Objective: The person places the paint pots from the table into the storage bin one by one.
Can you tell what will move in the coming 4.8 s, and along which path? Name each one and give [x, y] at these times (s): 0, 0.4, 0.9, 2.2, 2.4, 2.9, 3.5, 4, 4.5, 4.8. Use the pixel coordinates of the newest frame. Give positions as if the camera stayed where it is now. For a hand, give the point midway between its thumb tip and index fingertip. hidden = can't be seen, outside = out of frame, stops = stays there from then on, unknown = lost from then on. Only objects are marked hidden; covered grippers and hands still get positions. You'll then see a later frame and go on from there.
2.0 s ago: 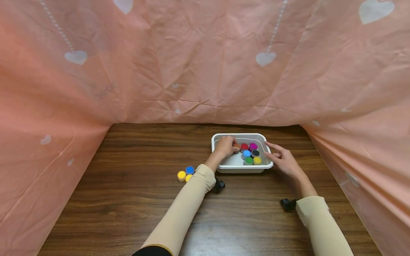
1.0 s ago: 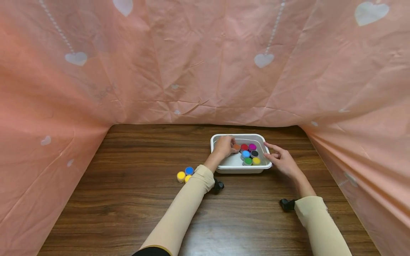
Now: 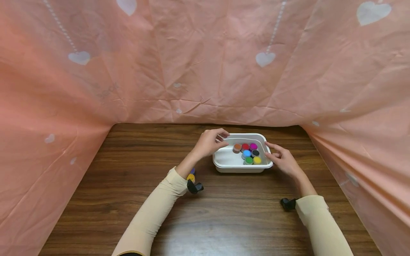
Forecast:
paint pot with yellow lid: hidden [182, 175] [182, 175] [181, 174] [181, 173] [182, 169] [185, 167] [191, 164] [200, 159] [210, 155]
left hand: [233, 140] [208, 151] [186, 168] [187, 175] [187, 173] [188, 169] [192, 167] [197, 164] [206, 160] [216, 155]

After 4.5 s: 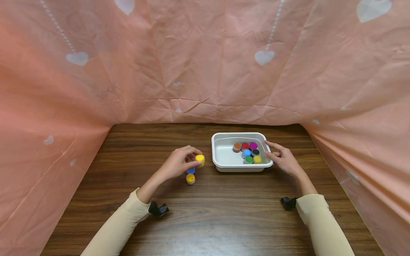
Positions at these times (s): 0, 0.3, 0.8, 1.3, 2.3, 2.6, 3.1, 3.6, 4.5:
paint pot with yellow lid: [200, 159] [210, 155] [226, 149] [235, 149] [238, 151] stops
left hand: [206, 160] [216, 155] [232, 149] [242, 150] [244, 151] [244, 151] [244, 153] [244, 153] [244, 148]

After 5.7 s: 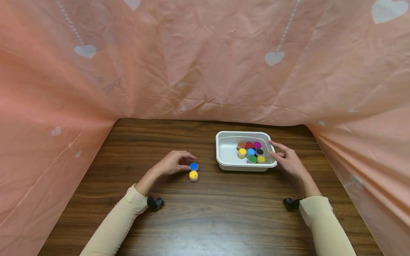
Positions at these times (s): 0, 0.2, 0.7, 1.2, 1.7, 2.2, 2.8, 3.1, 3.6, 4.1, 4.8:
paint pot with blue lid: [194, 167] [194, 167] [194, 167] [193, 166] [193, 163] [197, 158] [204, 151] [212, 149] [225, 148] [235, 150] [243, 155]
left hand: [197, 164] [198, 165] [199, 167] [199, 167] [199, 163] [202, 158] [210, 151] [217, 150] [230, 149] [241, 151] [248, 156]

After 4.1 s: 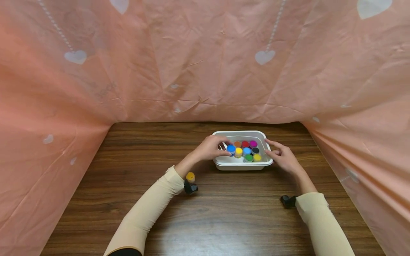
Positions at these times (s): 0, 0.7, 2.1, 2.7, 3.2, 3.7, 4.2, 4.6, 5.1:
paint pot with blue lid: [231, 150] [238, 155] [240, 158] stops
left hand: [236, 150] [244, 155] [245, 159] [245, 159] [245, 158] [242, 152] [215, 153] [198, 170] [197, 178]

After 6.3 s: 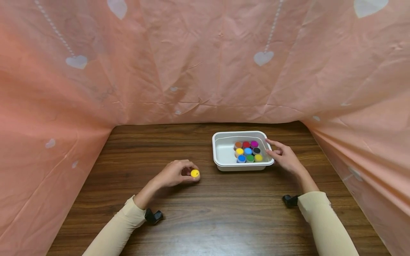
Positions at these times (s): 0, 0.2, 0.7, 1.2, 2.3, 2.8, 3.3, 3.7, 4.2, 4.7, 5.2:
paint pot with dark-specked yellow lid: [195, 174] [196, 173] [202, 162] [215, 146] [228, 140] [229, 141] [231, 142] [232, 142] [231, 144] stops
left hand: [201, 176] [202, 174] [208, 164] [221, 148] [234, 141] [235, 141] [237, 141] [237, 141] [237, 143] stops

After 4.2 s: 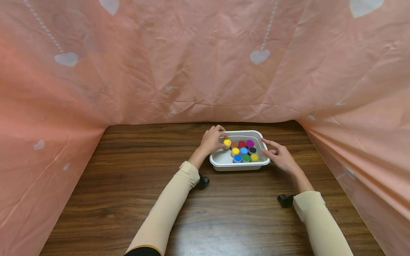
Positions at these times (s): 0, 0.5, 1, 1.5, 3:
left hand: [233, 143] [232, 144] [231, 145] [232, 145] [218, 145]

